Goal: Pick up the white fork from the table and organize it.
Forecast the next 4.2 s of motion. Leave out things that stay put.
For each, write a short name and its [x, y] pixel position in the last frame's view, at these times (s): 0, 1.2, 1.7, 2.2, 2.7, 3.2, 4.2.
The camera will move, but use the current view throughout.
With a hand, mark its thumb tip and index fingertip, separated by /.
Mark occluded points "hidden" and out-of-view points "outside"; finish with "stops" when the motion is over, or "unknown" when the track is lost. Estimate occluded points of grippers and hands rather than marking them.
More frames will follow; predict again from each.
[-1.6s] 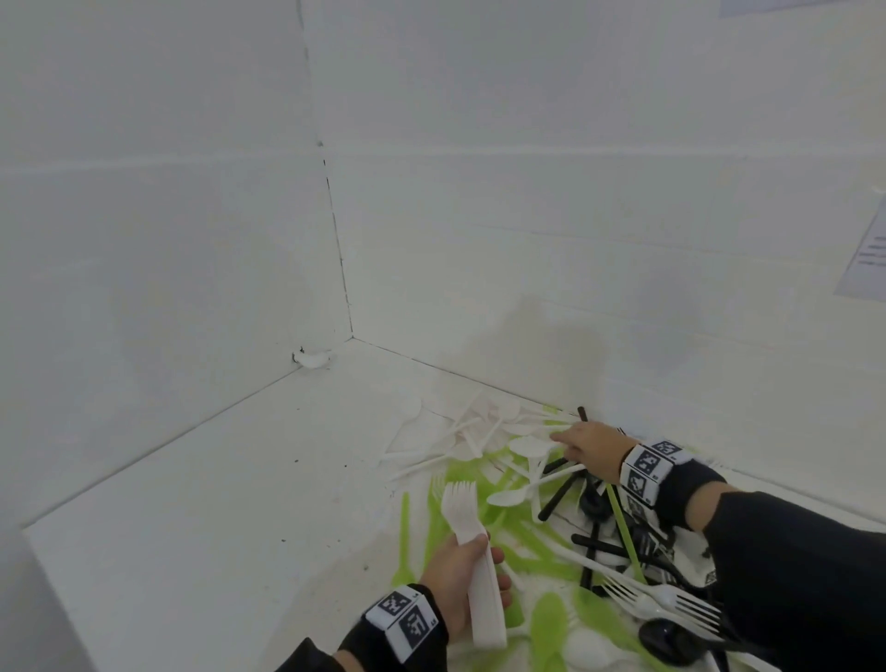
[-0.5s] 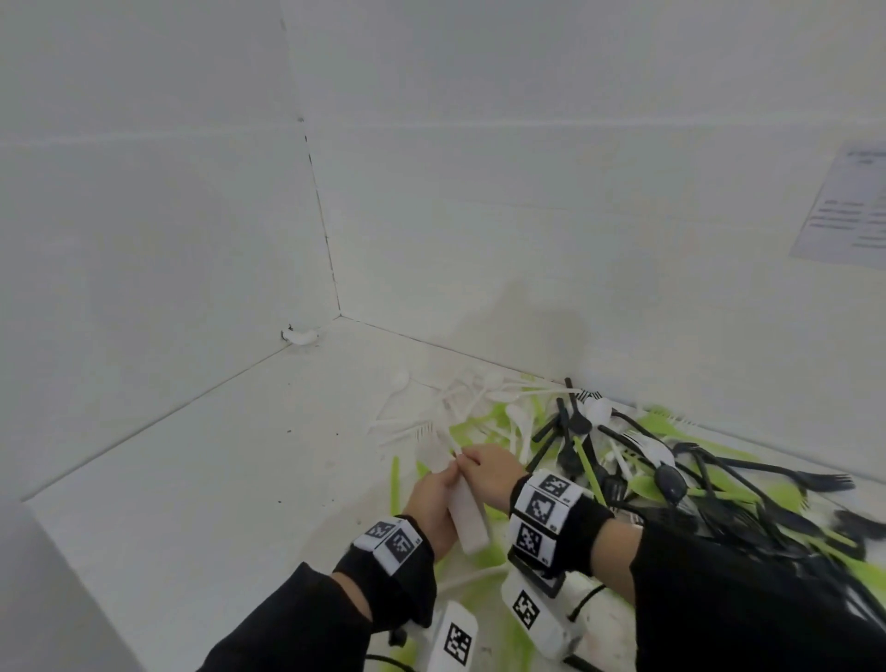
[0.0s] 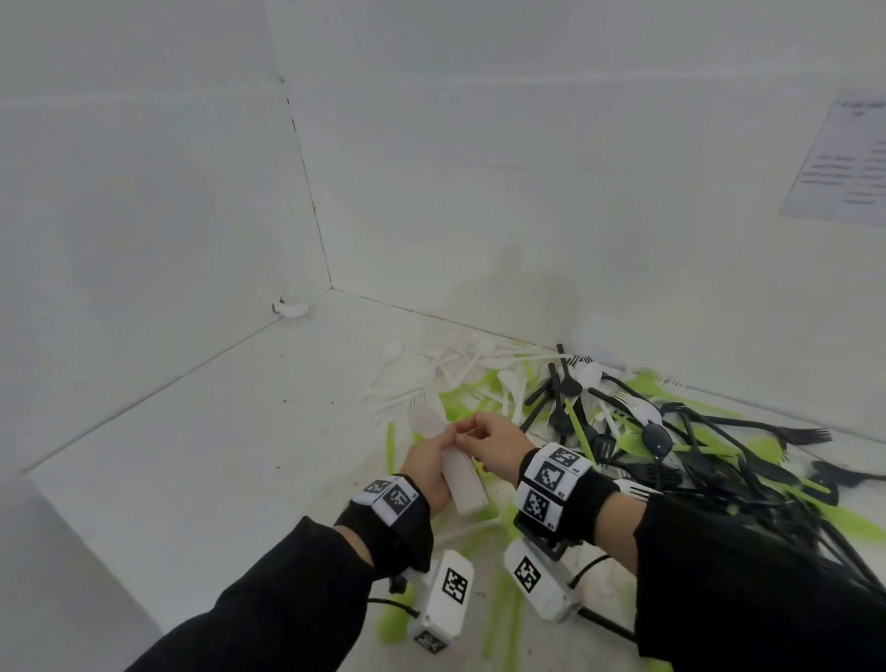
stack of white plastic forks: [451, 457] [447, 459] [450, 448] [475, 449] [468, 454] [426, 452] [395, 460]
left hand: [451, 426]/[475, 427] [460, 438]/[460, 443] [459, 425]/[461, 427] [485, 428]/[496, 426] [474, 429]/[486, 427] [435, 422]/[437, 423] [406, 444]/[405, 443]
right hand: [451, 433]/[450, 432] [497, 396]/[507, 382] [473, 409]/[469, 408] [491, 419]/[481, 423] [473, 430]/[472, 420] [421, 414]/[433, 421] [419, 363]/[410, 361]

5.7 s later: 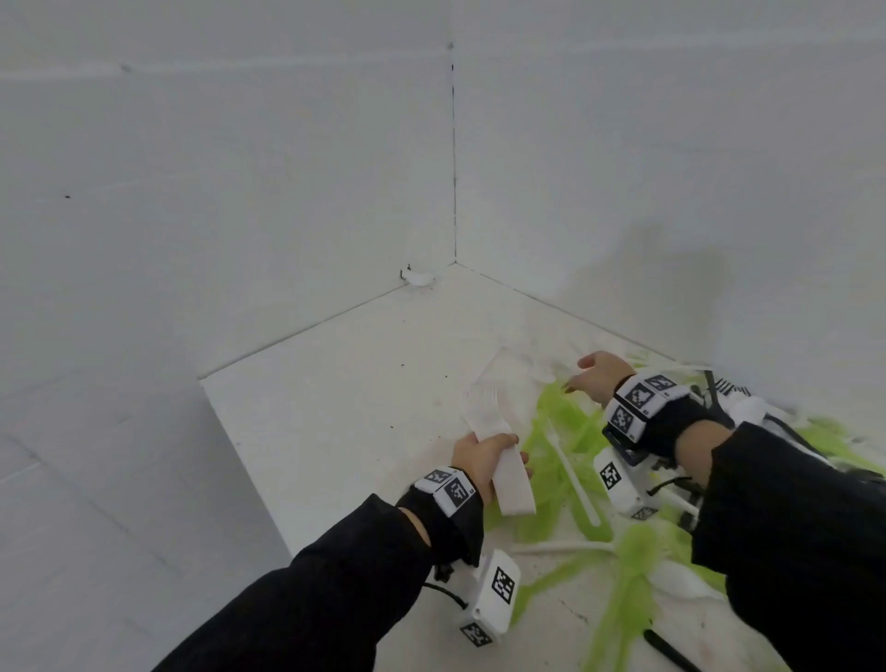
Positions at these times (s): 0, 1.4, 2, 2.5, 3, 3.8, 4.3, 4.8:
stack of white plastic forks: [504, 460] [522, 448] [497, 434] [483, 424] [482, 426] [475, 423] [463, 416] [444, 405]
left hand: [518, 445]/[512, 440] [534, 431]/[531, 429] [521, 421]/[516, 414] [504, 416]/[498, 409] [503, 416]/[497, 408] [496, 412]/[488, 405] [484, 407]/[474, 401] [465, 396]/[458, 391]
right hand: [567, 384]/[576, 370] [554, 408]/[544, 422] [521, 391]/[517, 401] [541, 370]/[544, 359] [537, 349]/[504, 354] [501, 337]/[512, 335] [541, 347]/[548, 343] [482, 329]/[489, 316]

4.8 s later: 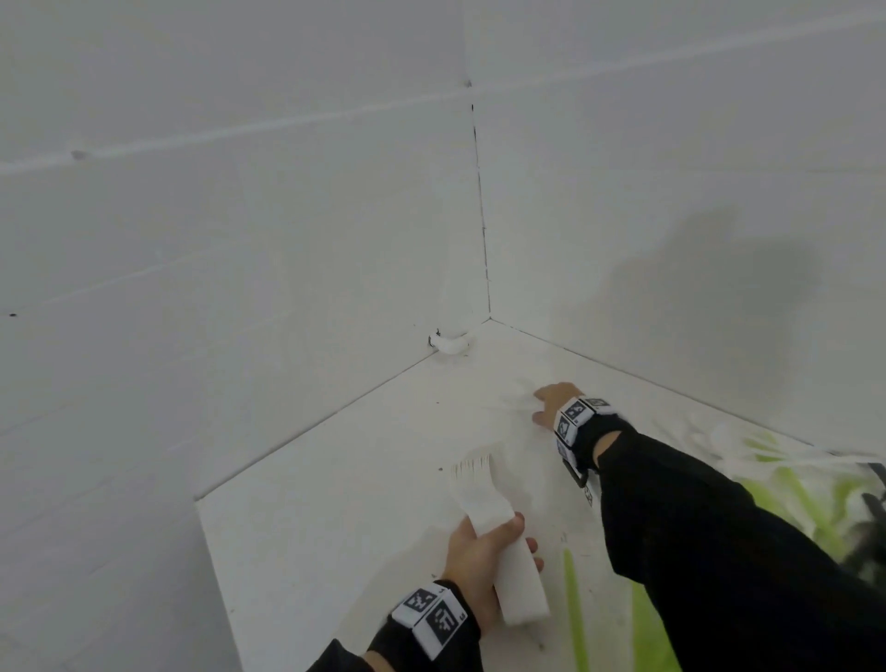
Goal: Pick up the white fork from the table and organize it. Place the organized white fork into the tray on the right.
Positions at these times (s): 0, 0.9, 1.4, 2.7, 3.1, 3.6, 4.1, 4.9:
stack of white plastic forks: [503, 543] [611, 583] outside hidden hidden hidden hidden hidden
left hand: [531, 530]/[518, 519] [638, 557]/[630, 547] outside unknown
right hand: [536, 412]/[541, 391] [659, 513]/[670, 505] outside unknown

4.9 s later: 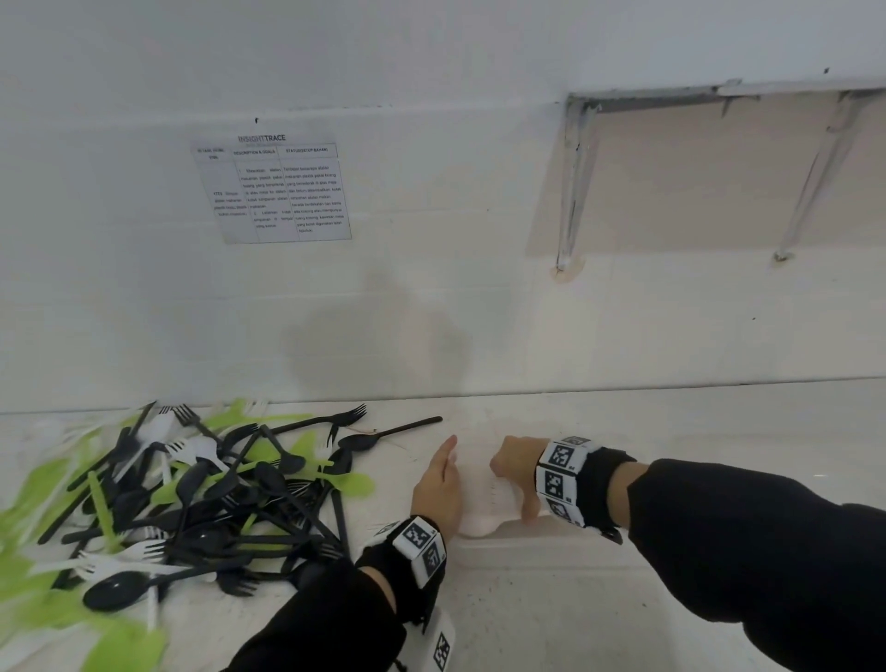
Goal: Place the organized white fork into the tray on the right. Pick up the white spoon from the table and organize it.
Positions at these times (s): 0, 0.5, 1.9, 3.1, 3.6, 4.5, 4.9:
bunch of white plastic spoons: hidden hidden hidden [126, 432] [180, 436] [171, 424] [106, 382]
handful of white plastic spoons: hidden hidden hidden [193, 413] [191, 397] [211, 410] [204, 351]
left hand: [449, 452]/[451, 432] [496, 501]/[443, 440] [313, 533]/[315, 487] [105, 448]/[118, 446] [160, 438]/[151, 438] [169, 437]/[159, 440] [120, 378]/[115, 393]
right hand: [524, 506]/[507, 475] [517, 483]/[523, 477] [345, 465]/[345, 479] [198, 429]/[208, 432] [189, 407]/[205, 406] [210, 421]/[227, 410] [195, 359]/[211, 357]

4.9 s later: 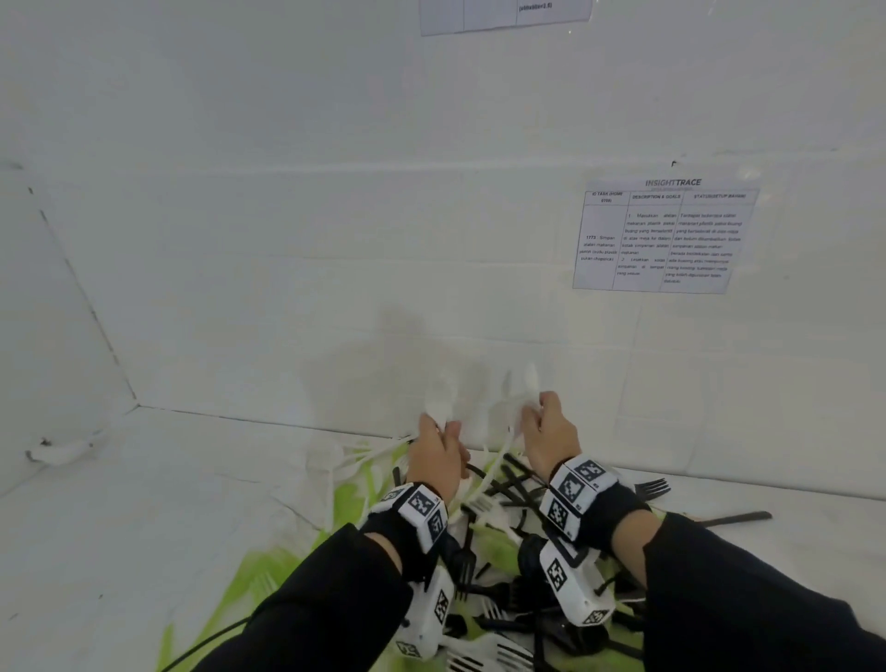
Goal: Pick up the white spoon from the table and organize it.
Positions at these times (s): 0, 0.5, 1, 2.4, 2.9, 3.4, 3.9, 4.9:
bunch of white plastic spoons: [442, 420] [474, 483] [429, 528] [320, 460] [338, 470] [297, 495] [247, 490] [207, 494]
handful of white plastic spoons: [530, 399] [520, 395] [488, 480] [404, 452] [376, 418] [345, 439] [338, 445] [327, 455]
left hand: [454, 418]/[452, 434] [473, 479]/[498, 489] [435, 533]/[458, 564] [324, 479]/[317, 483] [334, 490]/[329, 504] [298, 492]/[317, 511] [252, 499]/[255, 508] [216, 502]/[225, 500]
right hand: [528, 408]/[530, 405] [507, 413]/[510, 410] [464, 478]/[466, 493] [401, 455]/[402, 471] [364, 437]/[367, 443] [340, 456]/[343, 465] [355, 510]/[370, 510] [340, 451]/[348, 448]

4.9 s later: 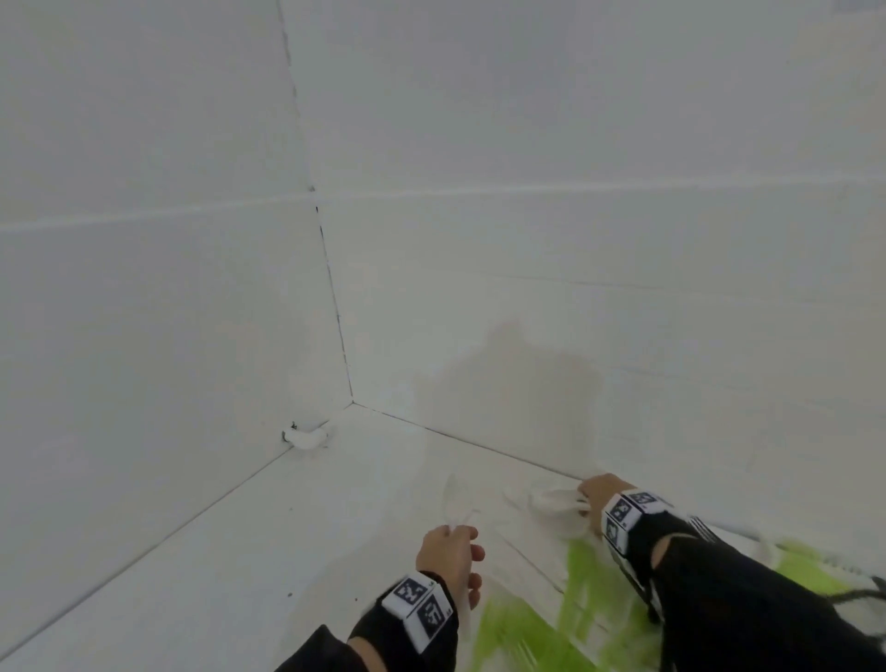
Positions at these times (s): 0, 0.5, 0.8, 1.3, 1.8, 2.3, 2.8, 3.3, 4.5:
bunch of white plastic spoons: [458, 524] [478, 524] [480, 526] [493, 520] [569, 544] [697, 652] outside outside outside
handful of white plastic spoons: [559, 502] [528, 464] [533, 465] [547, 480] [597, 535] [734, 637] outside outside outside
left hand: [468, 535]/[476, 535] [479, 523]/[498, 530] [478, 527]/[496, 531] [494, 520]/[509, 520] [561, 558]/[589, 572] [653, 636]/[703, 670] outside outside outside
right hand: [580, 503]/[581, 498] [533, 489]/[546, 479] [533, 487]/[542, 490] [541, 506]/[548, 517] [561, 560]/[579, 574] [702, 661]/[687, 657] outside outside outside

